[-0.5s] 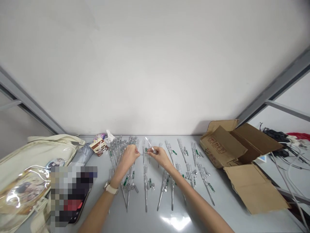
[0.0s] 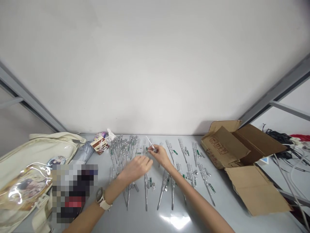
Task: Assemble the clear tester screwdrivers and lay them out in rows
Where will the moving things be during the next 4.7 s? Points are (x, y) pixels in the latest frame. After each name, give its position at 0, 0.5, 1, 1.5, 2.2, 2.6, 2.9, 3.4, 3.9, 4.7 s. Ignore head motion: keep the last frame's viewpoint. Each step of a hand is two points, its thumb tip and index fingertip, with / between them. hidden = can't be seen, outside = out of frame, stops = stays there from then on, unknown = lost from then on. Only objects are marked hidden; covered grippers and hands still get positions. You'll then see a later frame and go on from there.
clear tester screwdriver: (152, 146) (145, 149) (159, 148) (202, 172) (224, 192) (224, 192) (202, 178) (176, 176) (175, 175) (163, 173)
clear tester screwdriver: hidden hidden hidden hidden hidden (134, 137) (136, 147) (150, 158) (147, 160) (141, 160)
left hand: (146, 161)/(146, 166) (141, 163)/(138, 168) (132, 144)/(133, 145) (140, 144)/(137, 142) (139, 142)/(137, 143) (135, 142)/(134, 145) (138, 151)/(138, 152) (144, 159)/(149, 158) (133, 162)/(148, 154) (133, 160)/(147, 158)
right hand: (149, 150)/(148, 150) (145, 152)/(144, 155) (157, 149)/(155, 152) (199, 172)/(196, 169) (220, 195)/(218, 192) (220, 194)/(219, 191) (202, 181)/(196, 171) (177, 180)/(172, 178) (175, 177)/(168, 172) (166, 175)/(162, 170)

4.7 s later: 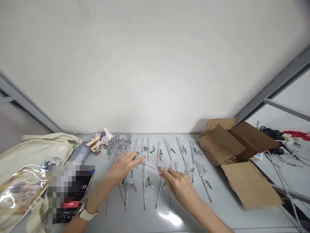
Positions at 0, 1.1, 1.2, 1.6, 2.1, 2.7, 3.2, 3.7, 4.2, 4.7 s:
clear tester screwdriver: (161, 172) (159, 167) (159, 167) (157, 170) (155, 168) (164, 167) (160, 167) (155, 163) (154, 160) (160, 158)
clear tester screwdriver: (139, 160) (138, 162) (138, 161) (136, 166) (137, 166) (147, 172) (147, 170) (144, 169) (142, 168) (144, 165)
left hand: (130, 160)/(144, 158) (140, 164)/(145, 157) (140, 164)/(145, 157) (142, 165)/(142, 168) (144, 166)/(142, 171) (155, 173)/(150, 177) (156, 172)/(149, 171) (151, 172)/(145, 171) (146, 169)/(144, 174) (150, 167)/(152, 165)
right hand: (164, 174)/(159, 169) (161, 168)/(158, 163) (160, 166)/(158, 164) (160, 170)/(156, 167) (154, 168)/(154, 168) (159, 167)/(162, 180) (153, 165)/(157, 173) (148, 164)/(153, 171) (151, 166)/(153, 171) (157, 163)/(161, 166)

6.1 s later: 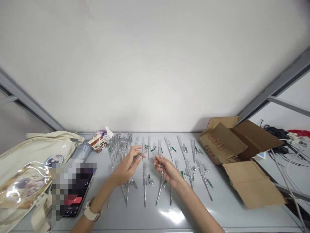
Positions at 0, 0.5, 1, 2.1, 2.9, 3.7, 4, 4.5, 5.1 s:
clear tester screwdriver: (162, 165) (164, 159) (150, 162) (143, 163) (146, 163) (136, 170) (140, 168) (168, 150) (168, 148)
clear tester screwdriver: (139, 154) (106, 183) (92, 183) (87, 186) (103, 163) (130, 158) (131, 160) (129, 164) (129, 169)
left hand: (140, 157)/(143, 149) (104, 193)/(104, 182) (87, 189)/(92, 183) (81, 188)/(90, 184) (109, 163)/(108, 170) (127, 157)/(137, 158) (133, 158)/(134, 156) (128, 159)/(130, 159) (128, 163)/(130, 164)
right hand: (155, 155)/(157, 159) (159, 160)/(161, 167) (144, 166)/(149, 171) (139, 168)/(142, 173) (141, 164)/(144, 169) (139, 173)/(134, 170) (139, 168)/(139, 164) (170, 157)/(168, 149) (168, 152)/(166, 147)

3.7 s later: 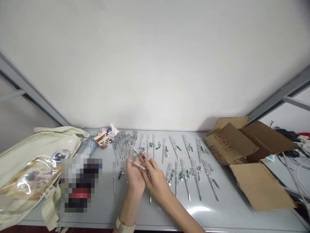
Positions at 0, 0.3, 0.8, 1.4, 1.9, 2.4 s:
clear tester screwdriver: (143, 168) (149, 166) (175, 149) stops
clear tester screwdriver: (136, 155) (137, 157) (135, 162) (135, 166) (120, 175) (117, 178)
left hand: (133, 154)/(144, 156) (138, 155)/(140, 154) (134, 156)/(136, 157) (135, 160)/(137, 161) (122, 173)/(124, 173) (119, 176)/(118, 179)
right hand: (145, 170)/(140, 167) (147, 166)/(145, 161) (175, 156)/(174, 148) (174, 150)/(171, 145) (125, 144)/(136, 133) (130, 132)/(134, 131)

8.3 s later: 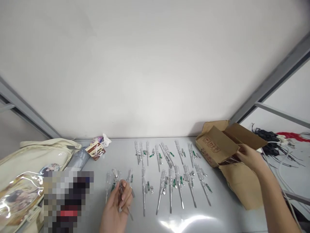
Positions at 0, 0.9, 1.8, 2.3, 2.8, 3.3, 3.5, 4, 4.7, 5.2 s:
clear tester screwdriver: (120, 186) (123, 148) (121, 158) (105, 160) (108, 158) (112, 157) (112, 157) (114, 157) (117, 155) (112, 156)
small green insert: hidden hidden hidden hidden hidden hidden hidden hidden (138, 155) (124, 160)
left hand: (122, 183)/(123, 185) (120, 147)/(120, 152) (122, 157)/(126, 155) (109, 155)/(108, 156) (110, 154)/(108, 154) (115, 153)/(115, 155) (115, 152)/(115, 154) (116, 153)/(117, 154) (119, 154)/(120, 155) (114, 154)/(115, 153)
right hand: (237, 143)/(235, 147) (126, 138)/(127, 142) (126, 153)/(127, 156) (141, 157)/(139, 158) (137, 156)/(134, 159) (124, 152)/(126, 142) (126, 153)/(128, 143) (125, 151)/(126, 142) (144, 145)/(140, 145) (139, 153)/(135, 154)

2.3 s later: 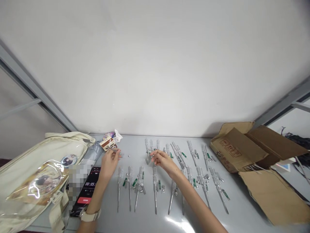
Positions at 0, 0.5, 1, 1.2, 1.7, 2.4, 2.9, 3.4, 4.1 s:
clear tester screwdriver: (118, 155) (121, 153) (124, 153) (124, 153) (126, 153) (128, 151) (124, 151) (126, 148) (134, 149)
small green insert: hidden hidden hidden hidden hidden (149, 153) (135, 156) (135, 156) (140, 154)
left hand: (122, 150)/(120, 152) (123, 150)/(120, 150) (127, 149)/(127, 151) (127, 148)/(127, 150) (129, 149)/(129, 150) (131, 150)/(131, 151) (126, 150)/(127, 149) (123, 155)/(131, 152) (135, 152)/(136, 148)
right hand: (153, 155)/(151, 156) (149, 154)/(146, 157) (137, 149)/(138, 139) (138, 150)/(140, 140) (137, 148)/(138, 139) (157, 143)/(151, 142) (150, 151)/(146, 151) (139, 163)/(142, 164) (143, 155)/(141, 156)

